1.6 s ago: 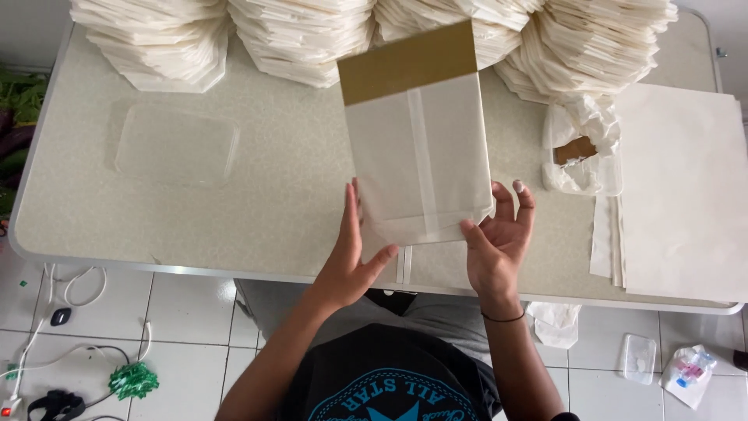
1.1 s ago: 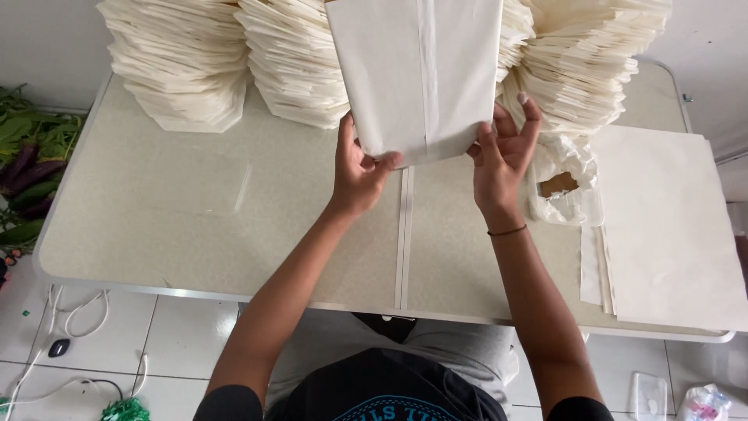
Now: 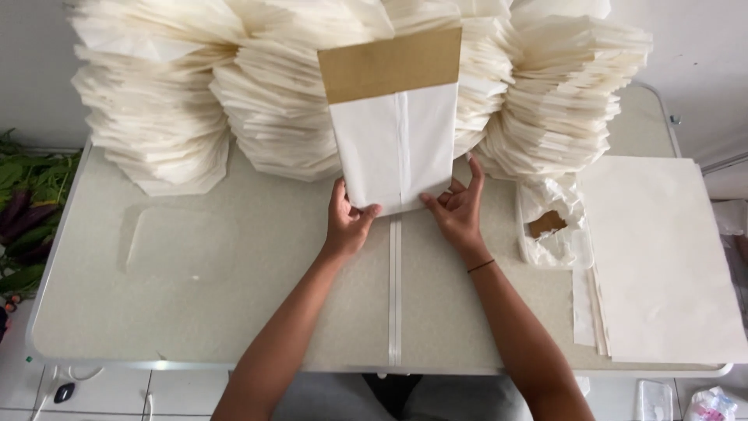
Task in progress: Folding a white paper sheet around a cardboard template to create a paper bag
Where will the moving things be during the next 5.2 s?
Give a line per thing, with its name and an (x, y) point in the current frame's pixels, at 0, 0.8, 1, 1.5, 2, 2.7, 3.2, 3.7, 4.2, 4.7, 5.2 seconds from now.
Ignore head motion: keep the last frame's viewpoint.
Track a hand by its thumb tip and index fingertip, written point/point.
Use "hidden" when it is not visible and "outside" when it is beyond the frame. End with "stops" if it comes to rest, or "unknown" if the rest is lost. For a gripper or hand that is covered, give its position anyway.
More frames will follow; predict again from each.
white paper bag: (395, 150) (392, 144) (393, 146) (402, 153) (414, 171) (417, 172) (458, 160) (610, 132) (432, 158) (434, 13) outside
brown cardboard template: (394, 123) (389, 118) (390, 118) (377, 147) (390, 173) (394, 174) (377, 170) (388, 200) (402, 272) (400, 264) (400, 264)
left hand: (383, 207)/(360, 174) (385, 212)/(347, 158) (387, 214)/(361, 169) (348, 185)/(336, 174) (339, 175)/(334, 175) (337, 173)/(332, 182) (321, 169)/(314, 179) (334, 182)/(327, 171) (407, 245)/(402, 207) (403, 147)/(395, 124) (399, 137)/(380, 87)
right hand: (429, 198)/(475, 159) (448, 183)/(472, 156) (413, 205)/(459, 158) (449, 188)/(502, 149) (473, 173)/(513, 144) (481, 173)/(524, 148) (523, 165)/(557, 153) (643, 188)/(662, 188) (446, 202)/(476, 159) (416, 142)/(473, 63) (408, 134)/(467, 56)

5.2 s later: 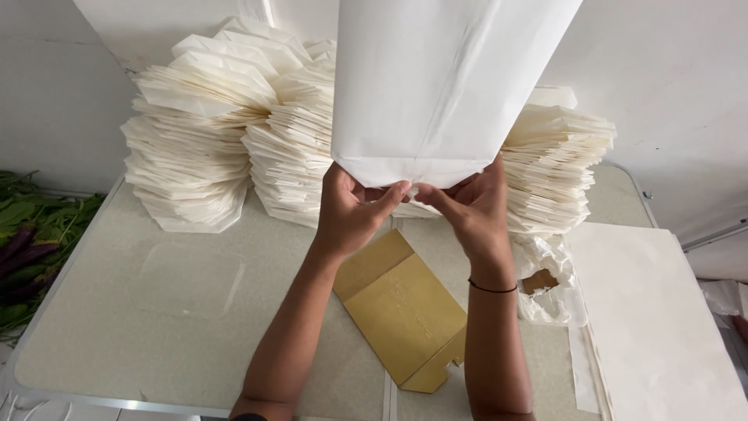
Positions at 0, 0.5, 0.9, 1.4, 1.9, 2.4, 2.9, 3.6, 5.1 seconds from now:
white paper bag: (442, 82) (440, 85) (444, 86) (435, 89) (429, 86) (427, 82) (403, 88) (359, 100) (470, 138)
left hand: (406, 191)/(392, 149) (410, 189)/(384, 146) (409, 190)/(378, 143) (398, 187)/(368, 144) (400, 192)/(371, 152) (409, 194)/(373, 140) (415, 194)/(370, 135) (411, 191)/(377, 135) (428, 233)/(423, 182)
right hand: (415, 188)/(465, 130) (419, 186)/(464, 138) (422, 188)/(469, 143) (425, 187)/(470, 136) (438, 179)/(489, 127) (422, 185)/(462, 137) (416, 183)/(456, 140) (415, 180)/(441, 138) (546, 154)/(534, 165)

